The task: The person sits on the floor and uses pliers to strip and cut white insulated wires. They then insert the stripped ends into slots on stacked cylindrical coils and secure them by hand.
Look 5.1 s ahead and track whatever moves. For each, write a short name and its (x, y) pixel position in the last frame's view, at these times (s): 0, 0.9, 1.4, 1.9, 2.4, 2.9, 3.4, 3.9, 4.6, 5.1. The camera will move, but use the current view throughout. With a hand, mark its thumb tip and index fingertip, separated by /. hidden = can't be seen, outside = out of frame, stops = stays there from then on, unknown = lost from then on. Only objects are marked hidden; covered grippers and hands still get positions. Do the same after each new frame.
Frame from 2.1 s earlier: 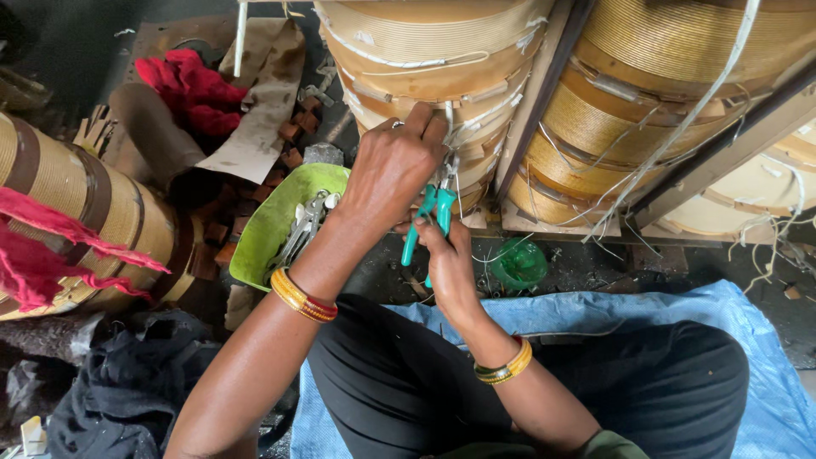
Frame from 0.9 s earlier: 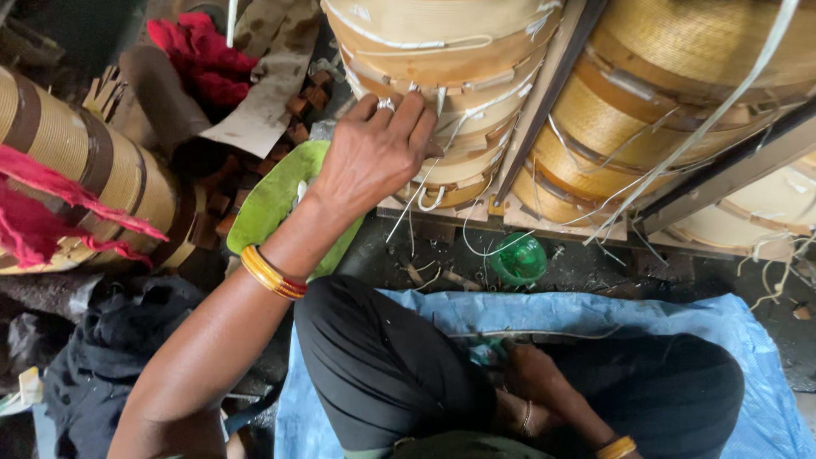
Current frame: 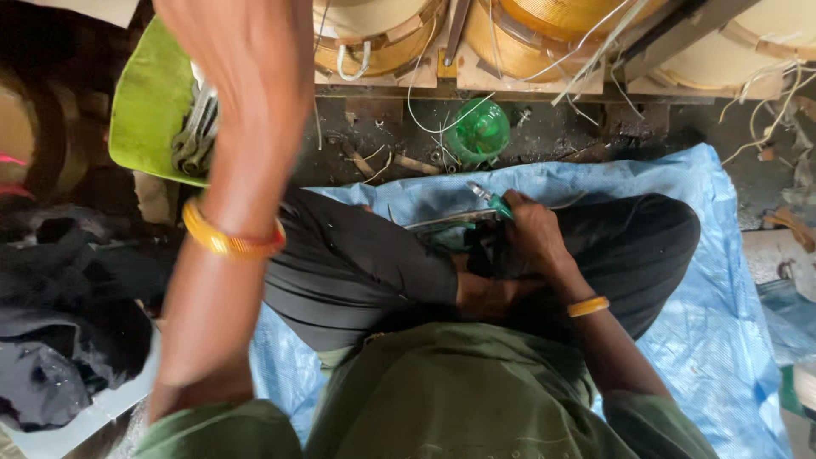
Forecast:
green-handled pliers: (495, 201) (473, 209) (433, 234) (446, 235) (452, 238) (456, 239) (428, 259) (430, 237) (446, 234) (448, 226)
long white insulation sleeve: hidden (430, 195) (405, 236) (426, 247) (433, 250) (442, 252) (421, 223) (433, 233) (444, 248) (463, 252)
short white sleeve piece: hidden hidden hidden hidden hidden hidden hidden (376, 177) (429, 193) (414, 179)
short white sleeve piece: hidden hidden hidden hidden hidden hidden hidden hidden (439, 189) (420, 182)
right hand: (502, 215)/(504, 203) (455, 243)/(459, 226) (430, 250)/(424, 215) (439, 250)/(432, 228) (445, 254)/(439, 238) (450, 250)/(442, 236) (426, 273)/(414, 246) (427, 250)/(433, 225) (443, 249)/(440, 228) (454, 239)/(450, 204)

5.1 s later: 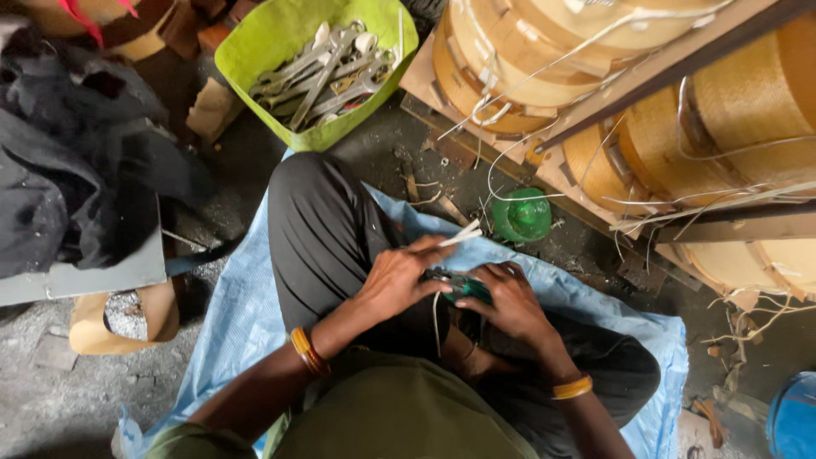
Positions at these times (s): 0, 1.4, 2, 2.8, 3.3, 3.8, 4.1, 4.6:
short white sleeve piece: (460, 233) (489, 246) (477, 248) (534, 144) (539, 111) (566, 71) (566, 65) (572, 62)
short white sleeve piece: (464, 238) (498, 250) (486, 250) (560, 120) (543, 150) (537, 139) (527, 153) (534, 129)
left hand: (445, 291)/(458, 254) (573, 84)/(571, 104) (573, 87)/(571, 105) (570, 91)/(572, 100) (558, 90)/(548, 93) (553, 107)/(567, 99) (551, 105)/(556, 93) (560, 102)/(564, 95)
right hand: (461, 300)/(471, 269) (496, 233)/(499, 211) (482, 236)/(481, 215) (558, 115)/(546, 100) (513, 146)/(518, 147) (525, 137)/(517, 134) (507, 146)/(506, 143) (525, 135)/(516, 126)

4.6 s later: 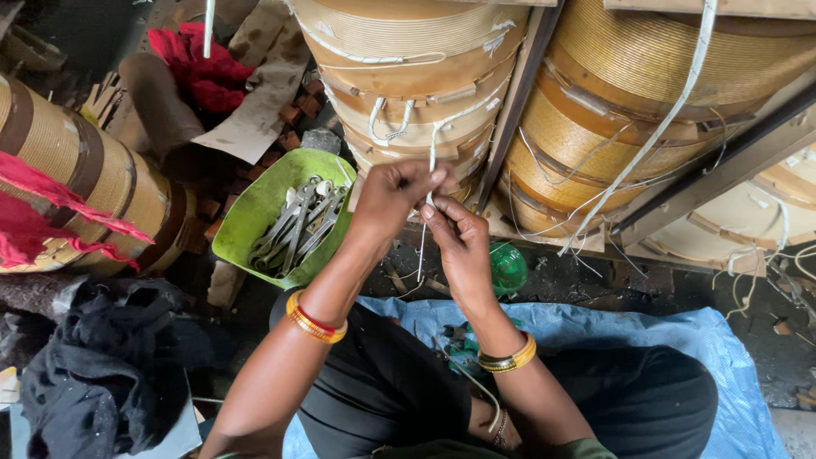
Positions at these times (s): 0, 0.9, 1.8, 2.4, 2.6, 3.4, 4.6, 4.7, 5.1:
short white sleeve piece: (431, 204) (419, 271) (405, 294) (398, 246) (404, 244) (406, 239) (395, 194) stops
left hand: (439, 179)/(443, 171) (395, 208)/(396, 206) (396, 208)/(402, 209) (395, 208)/(402, 207) (404, 206)/(403, 207) (402, 207)/(410, 209) (402, 194)/(410, 193) (398, 197)/(413, 194) (412, 187)/(407, 192)
right hand: (424, 212)/(418, 208) (416, 254)/(413, 242) (402, 276)/(400, 264) (398, 222)/(406, 215) (396, 233)/(397, 230) (394, 236)/(393, 231) (402, 223)/(392, 225) (402, 219)/(389, 224) (402, 218)/(400, 224)

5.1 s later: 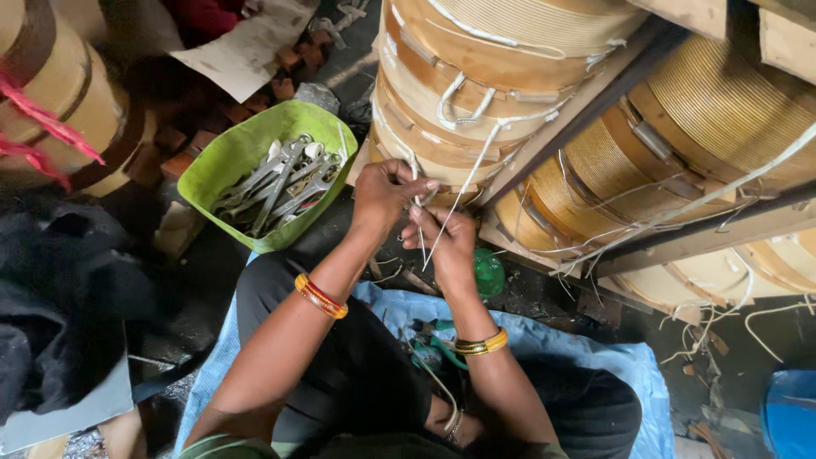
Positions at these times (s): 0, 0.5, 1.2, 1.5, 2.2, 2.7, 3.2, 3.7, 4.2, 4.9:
left hand: (430, 181)/(421, 185) (424, 179)/(420, 180) (421, 167)/(418, 166) (442, 191)/(440, 183) (411, 196)/(433, 184) (446, 169)/(456, 151) (454, 159)/(467, 144) (461, 155)/(467, 147) (451, 162)/(462, 150) (432, 166)/(453, 155)
right hand: (415, 210)/(408, 215) (418, 211)/(410, 213) (448, 205)/(437, 197) (457, 198)/(446, 195) (468, 181)/(464, 175) (464, 177)/(458, 172) (466, 163)/(454, 169) (466, 165)/(454, 165) (471, 165)/(455, 173) (456, 173)/(461, 173)

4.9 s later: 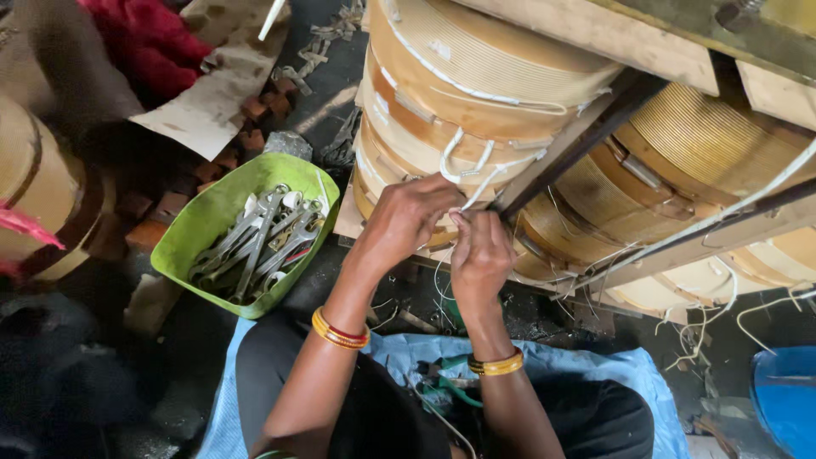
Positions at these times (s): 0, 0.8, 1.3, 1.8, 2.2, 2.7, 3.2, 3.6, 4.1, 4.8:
short white sleeve piece: (483, 186) (482, 187) (482, 186) (483, 186) (483, 188) (482, 188) (481, 189) (480, 188) (482, 186) (475, 201)
right hand: (459, 216)/(464, 216) (463, 215)/(466, 214) (473, 223)/(481, 228) (463, 220)/(449, 229) (458, 217)/(460, 221) (460, 230)/(478, 222) (474, 227)/(473, 230) (459, 216)/(461, 226) (463, 228)/(480, 229) (449, 234)/(473, 227)

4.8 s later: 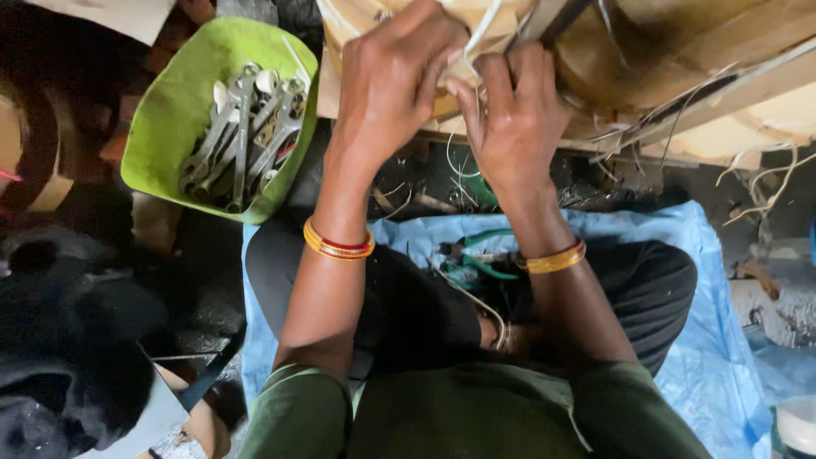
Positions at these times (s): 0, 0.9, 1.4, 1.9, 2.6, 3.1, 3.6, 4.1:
green-handled pliers: (468, 254) (474, 260) (455, 144) (467, 104) (465, 261) (498, 255) (503, 247) (503, 247)
short white sleeve piece: (485, 23) (488, 6) (485, 4) (491, 1) (484, 15) stops
short white sleeve piece: hidden (453, 50) (454, 49) (452, 46) hidden hidden (403, 52) (403, 52)
long white insulated lead wire: outside outside outside outside outside outside (759, 63) (654, 62)
left hand: (446, 52)/(451, 39) (463, 58)/(457, 31) (464, 54)/(456, 33) (467, 53)/(460, 29) (465, 75)/(454, 49) (421, 59)/(436, 46) (605, 170)/(630, 149) (551, 154)/(556, 147)
right hand: (454, 83)/(485, 67) (485, 273)/(487, 242) (435, 166)/(425, 146) (442, 113)/(437, 113) (455, 270)/(463, 258) (499, 248)/(502, 240) (499, 256)/(502, 239) (498, 256)/(502, 235)

